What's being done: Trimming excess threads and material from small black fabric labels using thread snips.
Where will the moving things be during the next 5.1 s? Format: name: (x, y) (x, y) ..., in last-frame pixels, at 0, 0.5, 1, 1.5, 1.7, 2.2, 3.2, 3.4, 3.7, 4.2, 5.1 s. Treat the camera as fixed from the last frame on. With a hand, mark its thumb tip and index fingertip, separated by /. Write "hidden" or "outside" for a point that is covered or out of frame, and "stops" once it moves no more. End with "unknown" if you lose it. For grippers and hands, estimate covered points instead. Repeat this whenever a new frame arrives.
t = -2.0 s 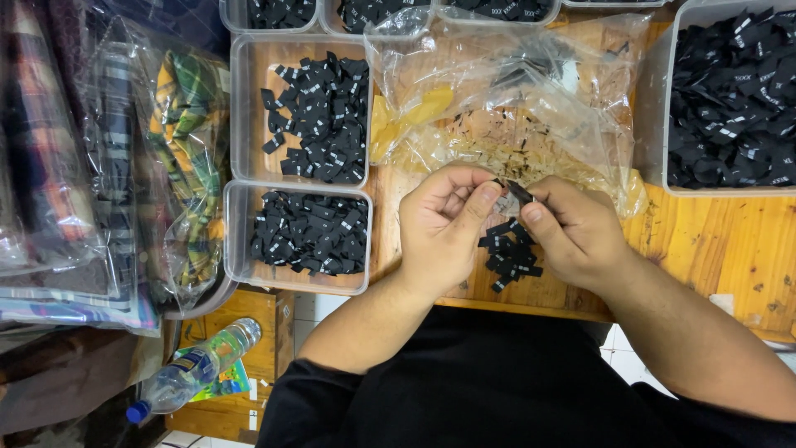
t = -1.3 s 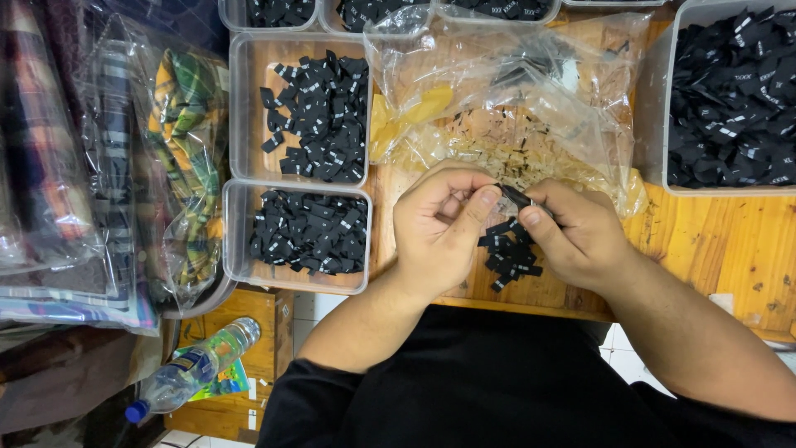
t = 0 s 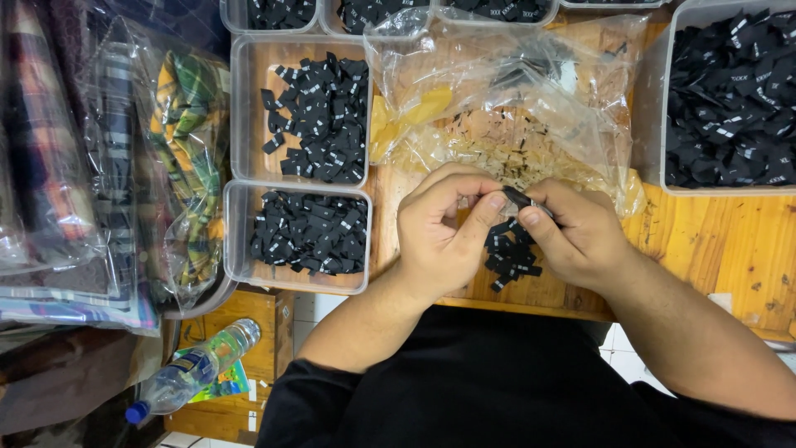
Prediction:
metal thread snips with black blades: (529, 203) (526, 202) (534, 189) (548, 201) (544, 206) (542, 208) (535, 205) (535, 208) (547, 211) (561, 203) (554, 201)
small black fabric label: (502, 192) (505, 192) (490, 172) (486, 189) (434, 214) hidden hidden hidden hidden hidden hidden
small black fabric label: hidden hidden hidden hidden hidden hidden (489, 241) (490, 231) (494, 218) (499, 209) (493, 202)
left hand: (500, 189)/(502, 186) (497, 189)/(500, 188) (487, 180)/(488, 161) (491, 207)/(496, 181) (428, 223)/(436, 202) (320, 191)/(313, 158) (476, 241)/(476, 237) (474, 232)/(475, 229) (476, 221)/(487, 212) (492, 212)/(491, 190) (493, 207)/(494, 195)
right hand: (529, 197)/(518, 215) (530, 196)/(518, 217) (543, 187)/(525, 203) (532, 206)/(534, 174) (529, 220)/(542, 181) (528, 221)/(540, 184) (515, 207)/(516, 194) (505, 232)/(510, 214) (511, 217)/(515, 209) (527, 206)/(525, 198) (534, 196)/(521, 184)

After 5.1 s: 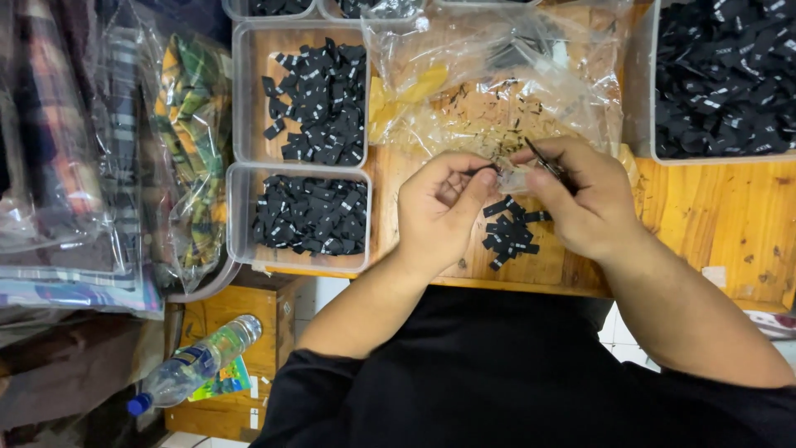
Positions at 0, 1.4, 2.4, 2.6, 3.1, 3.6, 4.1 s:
metal thread snips with black blades: (550, 167) (524, 184) (525, 183) (524, 175) (528, 173) (537, 175) (538, 174)
small black fabric label: (490, 168) (462, 170) (470, 166) (470, 160) (490, 163) (495, 168) (497, 173)
left hand: (490, 172)/(491, 160) (467, 172)/(473, 166) (474, 171)/(479, 163) (472, 165)/(477, 158) (489, 168)/(483, 156) (496, 169)/(499, 149) (498, 174)/(497, 156)
right hand: (531, 163)/(517, 152) (518, 188)/(522, 171) (521, 185)/(524, 172) (523, 174)/(525, 165) (519, 174)/(521, 152) (527, 175)/(522, 155) (524, 178)/(520, 154)

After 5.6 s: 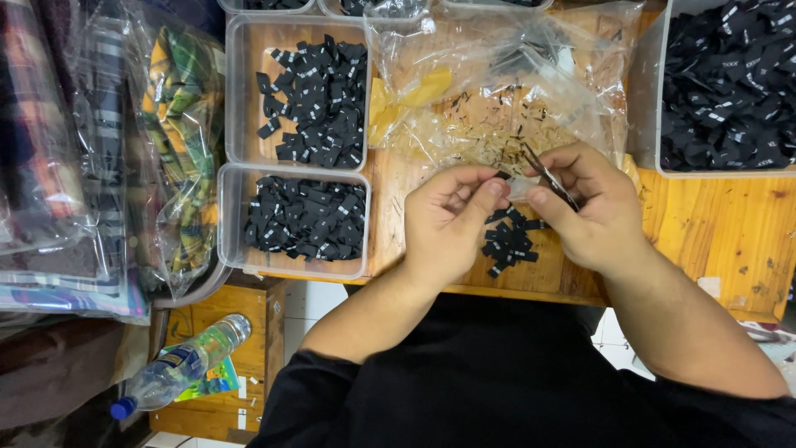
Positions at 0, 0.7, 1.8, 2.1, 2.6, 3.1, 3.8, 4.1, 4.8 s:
metal thread snips with black blades: (550, 179) (529, 191) (530, 194) (531, 193) (531, 193) (528, 192) (543, 175) (552, 181) (543, 189)
left hand: (495, 185)/(497, 172) (484, 182)/(482, 169) (486, 185)/(489, 175) (487, 185)/(489, 175) (494, 184)/(496, 174) (488, 184)/(491, 176) (470, 172)/(488, 160) (473, 193)/(490, 168) (313, 206)/(315, 198)
right hand: (535, 188)/(532, 167) (527, 197)/(526, 180) (525, 197)/(525, 184) (526, 195)/(526, 183) (523, 195)/(524, 181) (523, 192)/(526, 180) (552, 178)/(547, 160) (551, 182)/(550, 160) (526, 199)/(543, 167)

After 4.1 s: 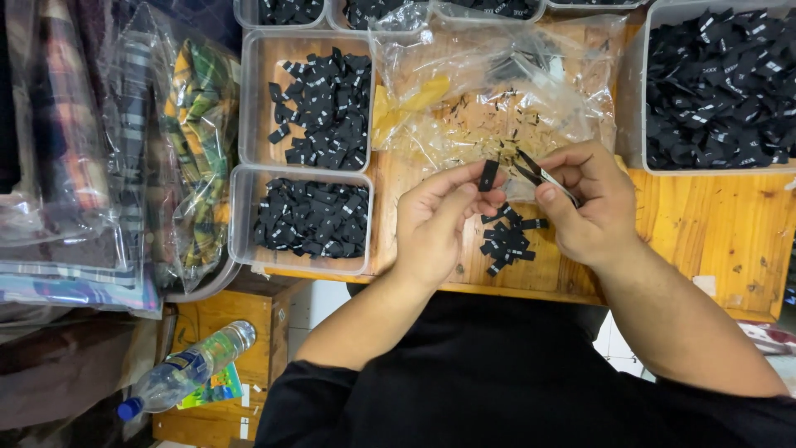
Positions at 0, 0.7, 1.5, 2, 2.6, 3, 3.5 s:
small black fabric label: (493, 217) (493, 217) (494, 213) (488, 196) (480, 171) (479, 167) (482, 180)
left hand: (471, 188)/(486, 165) (321, 195)/(323, 188) (485, 235)/(490, 219) (485, 223)/(486, 219) (469, 178)/(476, 162) (470, 177)/(471, 154) (474, 184)/(469, 179)
right hand: (544, 177)/(543, 157) (521, 195)/(537, 164) (527, 195)/(541, 176) (533, 195)/(545, 174) (532, 187)/(544, 168) (526, 190)/(536, 174) (527, 190)/(536, 172)

